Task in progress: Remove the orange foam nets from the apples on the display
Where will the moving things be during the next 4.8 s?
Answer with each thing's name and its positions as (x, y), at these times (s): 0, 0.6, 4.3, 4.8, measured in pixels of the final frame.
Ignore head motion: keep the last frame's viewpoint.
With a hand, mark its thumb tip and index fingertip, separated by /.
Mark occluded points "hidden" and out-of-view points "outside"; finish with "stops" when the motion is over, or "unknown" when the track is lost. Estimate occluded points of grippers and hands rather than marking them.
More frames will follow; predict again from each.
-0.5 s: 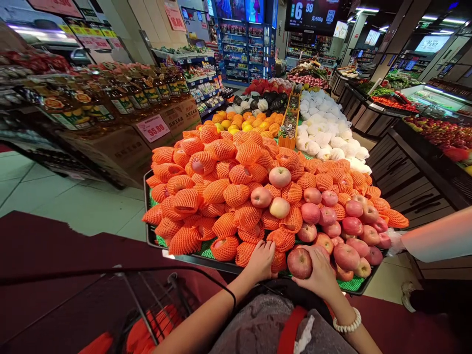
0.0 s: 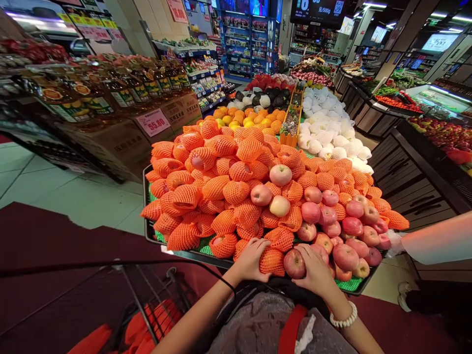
red apple: (294, 263) (280, 262) hidden hidden
red apple: (271, 262) (258, 246) (256, 257) (270, 257)
orange foam net: (271, 262) (258, 246) (256, 256) (130, 230)
left hand: (267, 275)/(273, 245) (255, 252)/(255, 231) unknown
right hand: (297, 277)/(292, 250) (285, 273)/(279, 251) (270, 252)/(264, 243) (273, 257)/(266, 244)

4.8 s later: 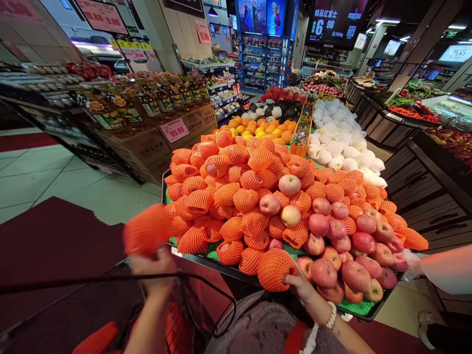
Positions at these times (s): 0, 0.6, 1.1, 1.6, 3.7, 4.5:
red apple: (276, 269) (277, 265) (278, 255) (285, 262) (295, 255) (313, 255)
orange foam net: (276, 269) (277, 265) (276, 258) (280, 261) hidden hidden
left hand: (173, 242)/(157, 245) (168, 260)/(157, 263) (285, 272)/(274, 235) (282, 280)/(284, 249) (154, 271)/(155, 266) (290, 238)/(292, 236)
right hand: (279, 270)/(272, 255) (271, 279)/(279, 246) (285, 273)/(277, 259) (272, 281)/(292, 246) (292, 264)/(297, 251) (307, 262)/(317, 243)

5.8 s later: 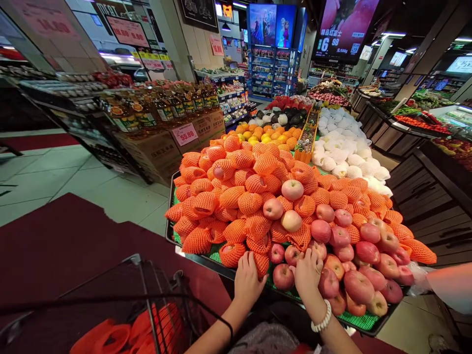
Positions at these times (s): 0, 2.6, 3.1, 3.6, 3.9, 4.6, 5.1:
red apple: (258, 264) (258, 250) (263, 252) (262, 248) (256, 261) (265, 267) (257, 263)
orange foam net: (258, 264) (201, 269) hidden hidden hidden hidden hidden
left hand: (261, 270)/(254, 252) (194, 259)/(195, 260) unknown
right hand: (295, 265)/(300, 258) (281, 243)/(250, 246) (256, 269)/(269, 239) (257, 257)/(270, 243) (255, 273)/(266, 255) (259, 278)/(269, 256) (252, 270)/(267, 257)

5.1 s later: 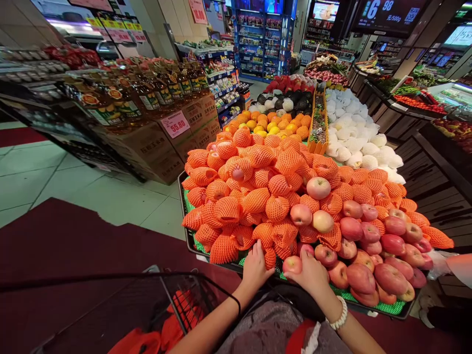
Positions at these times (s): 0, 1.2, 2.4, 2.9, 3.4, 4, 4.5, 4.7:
red apple: (267, 258) (269, 256) (295, 267) (320, 261) (309, 265) (262, 252) (263, 252) (258, 256)
orange foam net: (268, 258) (272, 257) (304, 273) (333, 268) (328, 263) (330, 261) (327, 267) (329, 266)
left hand: (269, 265)/(260, 240) (270, 260)/(260, 239) (315, 286)/(286, 250) (324, 269)/(327, 267) (320, 282)/(309, 253) (269, 263)/(259, 246) (269, 248)/(256, 246) (289, 239)/(277, 223)
right hand: (288, 274)/(300, 258) (294, 294)/(288, 256) (315, 266)/(301, 254) (333, 256)/(323, 252) (331, 251)/(320, 243) (338, 252)/(329, 245) (334, 255)/(325, 249) unknown

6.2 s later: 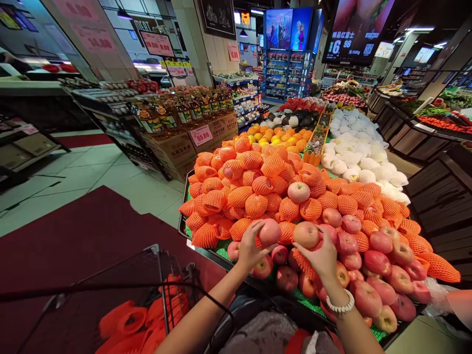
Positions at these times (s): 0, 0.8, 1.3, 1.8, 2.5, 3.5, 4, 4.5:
orange foam net: (305, 263) (384, 302) (367, 305) (382, 305) (351, 277) (236, 257) hidden hidden
pink apple: (268, 232) (274, 267) (278, 262) (287, 258) (282, 263) stops
yellowish apple: (306, 235) (383, 263) (354, 269) stops
left hand: (273, 242)/(264, 225) (264, 286)/(277, 251) (277, 284)/(278, 247) (288, 273)/(288, 244) (282, 277)/(282, 250) (228, 263)/(230, 254) unknown
right hand: (298, 240)/(314, 226) (367, 268)/(393, 256) (348, 278)/(360, 257) (363, 274)/(373, 256) (353, 256)/(355, 254) (285, 261)/(285, 241) (305, 258)/(295, 255) (304, 244)/(304, 236)

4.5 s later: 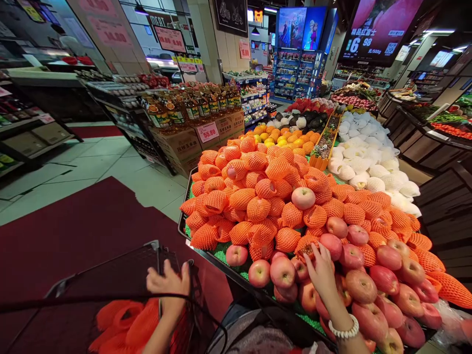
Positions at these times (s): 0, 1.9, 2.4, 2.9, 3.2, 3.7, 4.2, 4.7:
yellow-red apple: (307, 248) hidden (326, 255) (319, 256) (307, 251) (305, 246) (302, 245) (301, 245)
orange foam net: (307, 246) (287, 269) hidden hidden hidden hidden hidden hidden
left hand: (186, 262)/(171, 260) (267, 265)/(274, 266) unknown

